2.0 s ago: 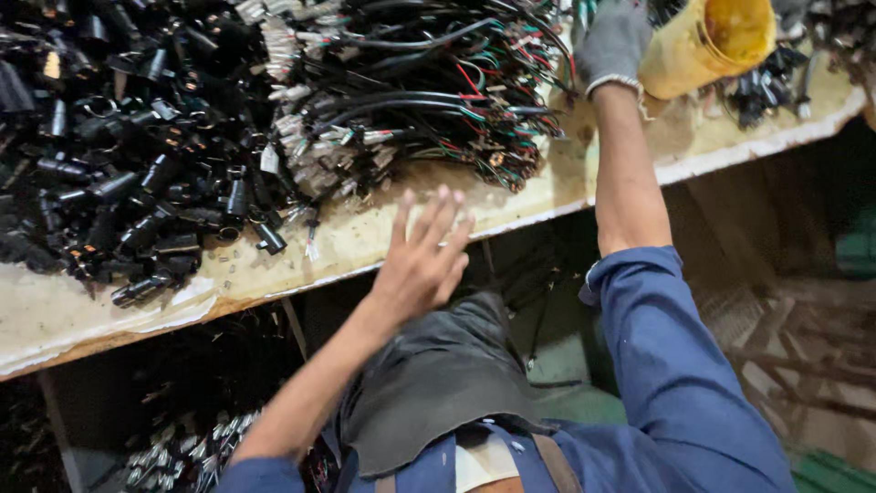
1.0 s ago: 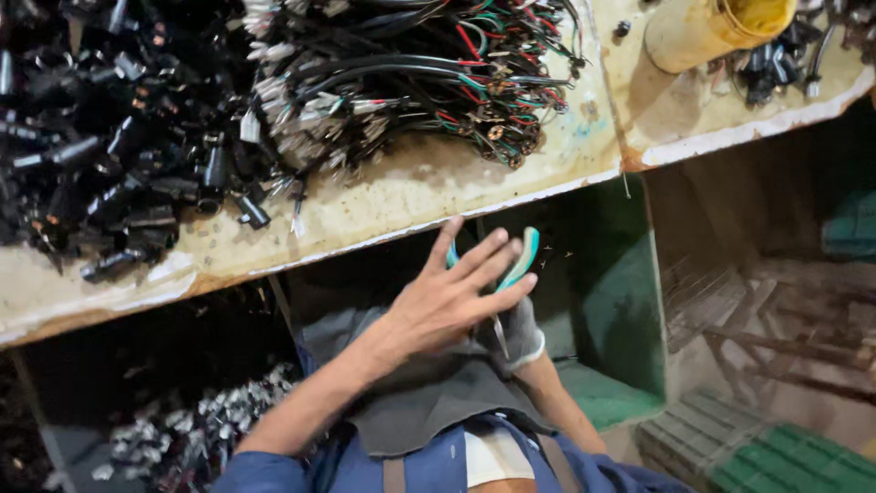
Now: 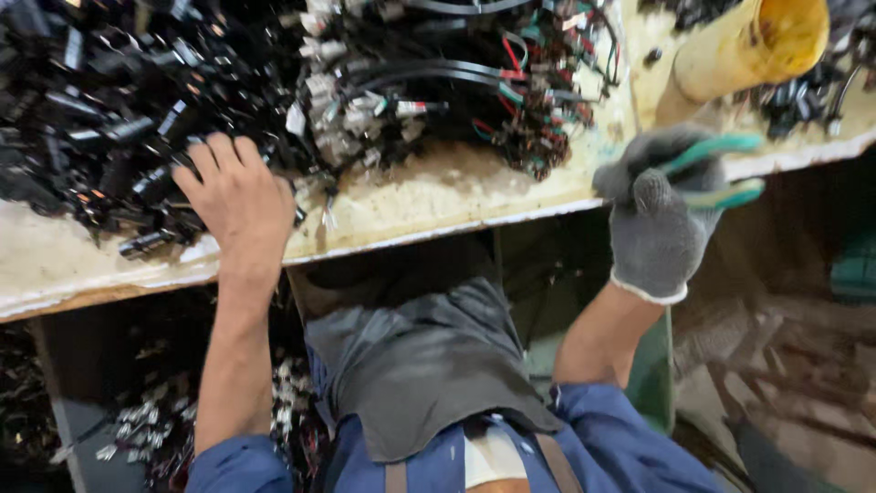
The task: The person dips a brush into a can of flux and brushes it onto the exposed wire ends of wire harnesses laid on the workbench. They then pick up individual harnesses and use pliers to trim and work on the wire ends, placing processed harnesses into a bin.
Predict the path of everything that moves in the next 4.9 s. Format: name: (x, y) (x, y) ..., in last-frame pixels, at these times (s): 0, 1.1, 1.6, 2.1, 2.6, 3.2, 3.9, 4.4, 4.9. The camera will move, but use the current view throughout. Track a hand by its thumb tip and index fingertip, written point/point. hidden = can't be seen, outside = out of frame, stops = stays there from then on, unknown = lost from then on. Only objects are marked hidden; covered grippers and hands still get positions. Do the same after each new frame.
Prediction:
green-handled pliers: (705, 174) (475, 211) (480, 207) (459, 256) (504, 189) (452, 219) (493, 210) (493, 235) (438, 301)
black wire harness with white connector: hidden (408, 157) (394, 136) (355, 201) (366, 215) hidden hidden hidden hidden
black wire harness with white connector: hidden hidden hidden hidden hidden hidden (415, 161) (386, 201) (375, 210)
black ignition lock barrel: hidden (349, 239) (425, 270) (410, 274) (417, 291) hidden hidden hidden hidden
black ignition lock barrel: hidden hidden hidden hidden hidden hidden (420, 264) (424, 270) (412, 294)
left hand: (266, 171)/(247, 158) (357, 243)/(370, 247) (426, 269)/(438, 261) (421, 278)/(421, 269) (437, 307)/(425, 281) (279, 226)/(290, 195) (421, 262)/(439, 251) (428, 270)/(430, 256) (424, 282)/(430, 293)
right hand: (647, 166)/(661, 149) (486, 216)/(479, 196) (446, 219)/(446, 210) (451, 256)/(453, 246) (481, 200)/(477, 190) (466, 208)/(458, 188) (450, 222)/(454, 211) (454, 234)/(463, 226) (431, 285)/(430, 266)

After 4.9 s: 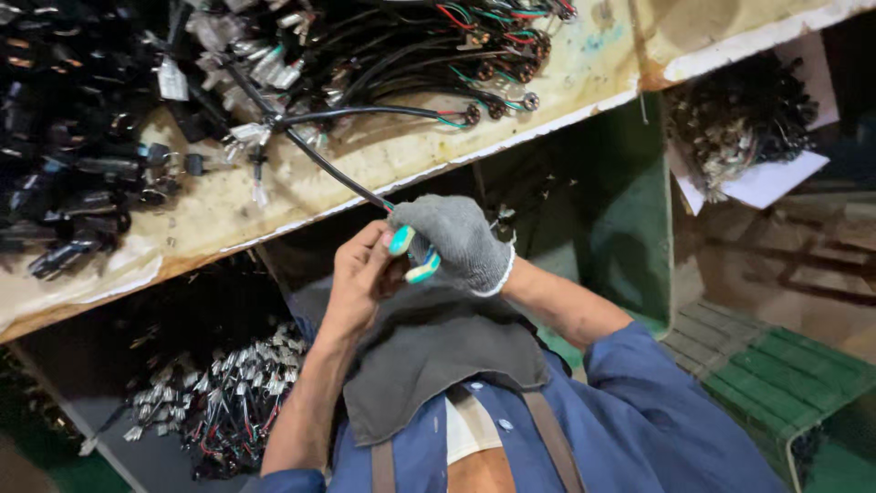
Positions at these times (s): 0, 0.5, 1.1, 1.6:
green-handled pliers: (413, 255) (457, 222) (511, 158) (484, 121)
black wire harness with white connector: (322, 162) (348, 171) (338, 160) (311, 142)
black ignition lock barrel: (386, 249) (409, 240) (411, 231) (394, 214)
left hand: (396, 234)/(406, 244) (410, 238)/(412, 226) (388, 241)/(407, 230) (362, 226)/(390, 202)
right hand: (403, 237)/(398, 217) (434, 202)/(438, 195) (408, 219)/(407, 218) (414, 165)/(409, 158)

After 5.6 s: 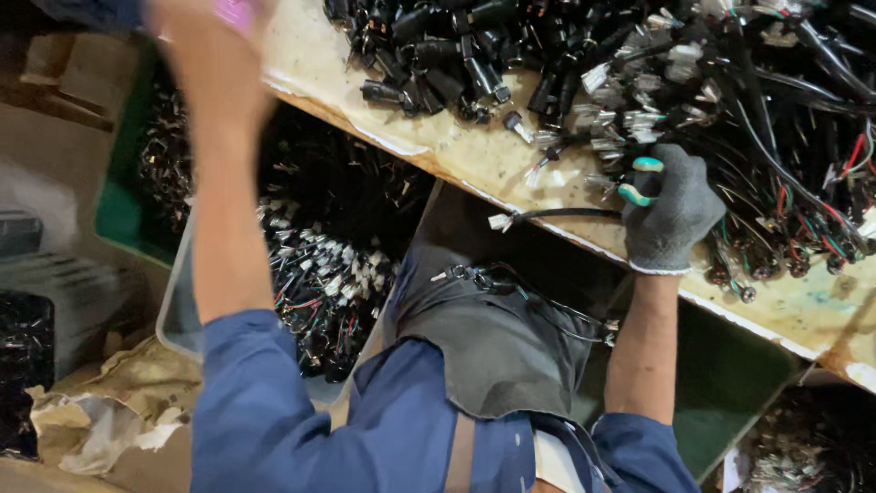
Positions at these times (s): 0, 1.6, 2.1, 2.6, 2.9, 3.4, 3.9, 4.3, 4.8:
green-handled pliers: (641, 182) (651, 322) (768, 327) (771, 332) (790, 371) (611, 362) (602, 314) (611, 293) (659, 254)
black wire harness with white connector: (568, 212) (586, 213) (586, 213) (586, 213) (586, 213) (586, 213) (586, 213) (586, 213) (581, 219)
black ignition lock barrel: hidden hidden hidden hidden (658, 314) (573, 311) (546, 299) (548, 291) (505, 266)
right hand: (644, 162)/(656, 153) (643, 290)/(670, 280) (761, 299)/(767, 298) (755, 301)/(774, 299) (761, 343)/(765, 331) (594, 331)/(612, 321) (557, 304)/(567, 297) (566, 289)/(568, 282) (654, 265)/(668, 242)

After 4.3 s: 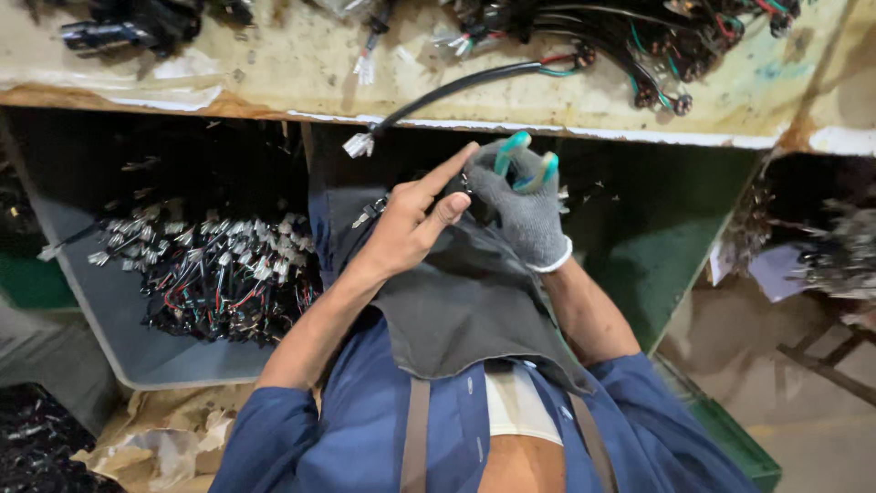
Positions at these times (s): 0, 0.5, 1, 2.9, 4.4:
green-handled pliers: (527, 162) (563, 92) (534, 116) (678, 106) (692, 117)
black ignition lock barrel: (457, 189) (398, 181) (384, 126) hidden hidden
left hand: (468, 200)/(472, 149) (415, 173)/(413, 183) (403, 141)/(393, 109) unknown
right hand: (476, 178)/(476, 169) (564, 108)/(566, 72) (556, 107)/(561, 84) (664, 125)/(687, 94) (629, 113)/(653, 103)

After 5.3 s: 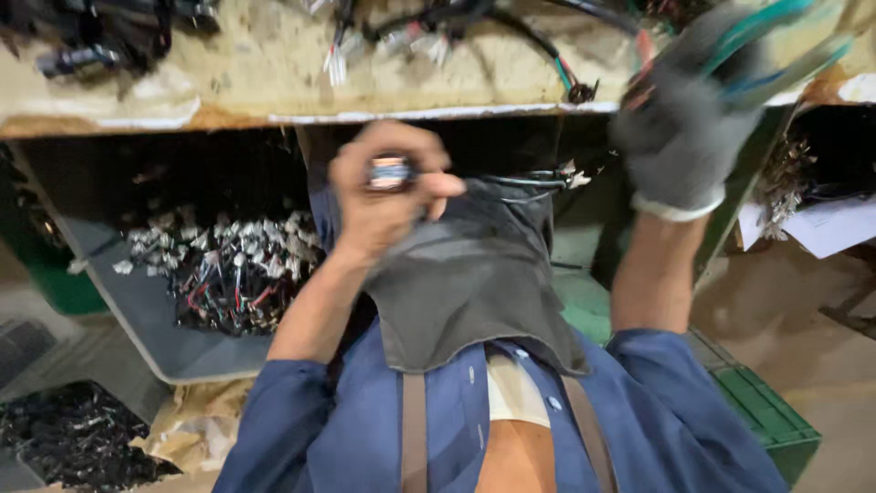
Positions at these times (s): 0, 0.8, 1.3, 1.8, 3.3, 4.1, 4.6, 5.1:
green-handled pliers: (760, 58) (694, 219) (555, 93) (595, 76) (537, 185) (618, 103) outside (576, 19)
black wire harness with white connector: (595, 14) (489, 101) (519, 183) hidden hidden hidden hidden hidden
black wire harness with white connector: (520, 30) (520, 30) (497, 20) (507, 5) (475, 42) (482, 72) (468, 35) (519, 203)
black ignition lock barrel: (389, 173) (476, 216) hidden hidden hidden hidden hidden hidden
black ignition lock barrel: hidden hidden hidden hidden (463, 176) (460, 195) (470, 181) (429, 190)
left hand: (455, 199)/(428, 159) (489, 233)/(495, 186) (473, 227)/(508, 190) unknown
right hand: (627, 96)/(641, 75) (568, 175)/(571, 167) (556, 99)/(568, 63) (586, 70)/(599, 53) (532, 162)/(530, 159) (544, 114)/(554, 136) outside (559, 38)/(575, 13)

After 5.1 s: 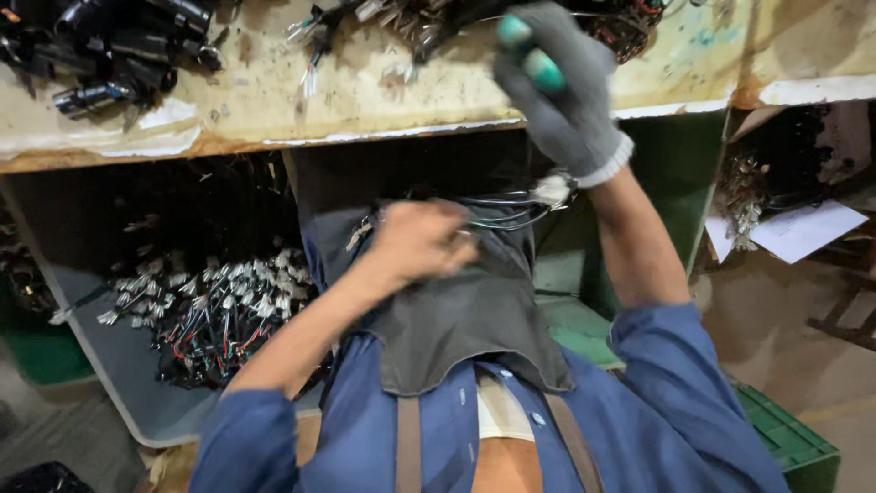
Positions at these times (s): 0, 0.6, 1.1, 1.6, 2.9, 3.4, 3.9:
green-handled pliers: (528, 52) (571, 8) (510, 88) (483, 108) (576, 104) (533, 97) (599, 75)
black wire harness with white connector: hidden hidden (469, 20) (462, 49) (363, 141) (481, 220) (481, 220)
black wire harness with white connector: hidden hidden hidden hidden hidden (507, 39) (529, 44)
black ignition lock barrel: (414, 207) (395, 225) (395, 225) (395, 225) hidden hidden hidden
black ignition lock barrel: hidden hidden hidden hidden (434, 222) (398, 232) (398, 232)
left hand: (468, 246)/(453, 237) (310, 35)/(303, 21) unknown
right hand: (516, 69)/(527, 47) outside (507, 92)/(526, 67) (503, 127)/(499, 89) (491, 130)/(497, 112) (537, 112)/(550, 83) (557, 87)/(569, 72)

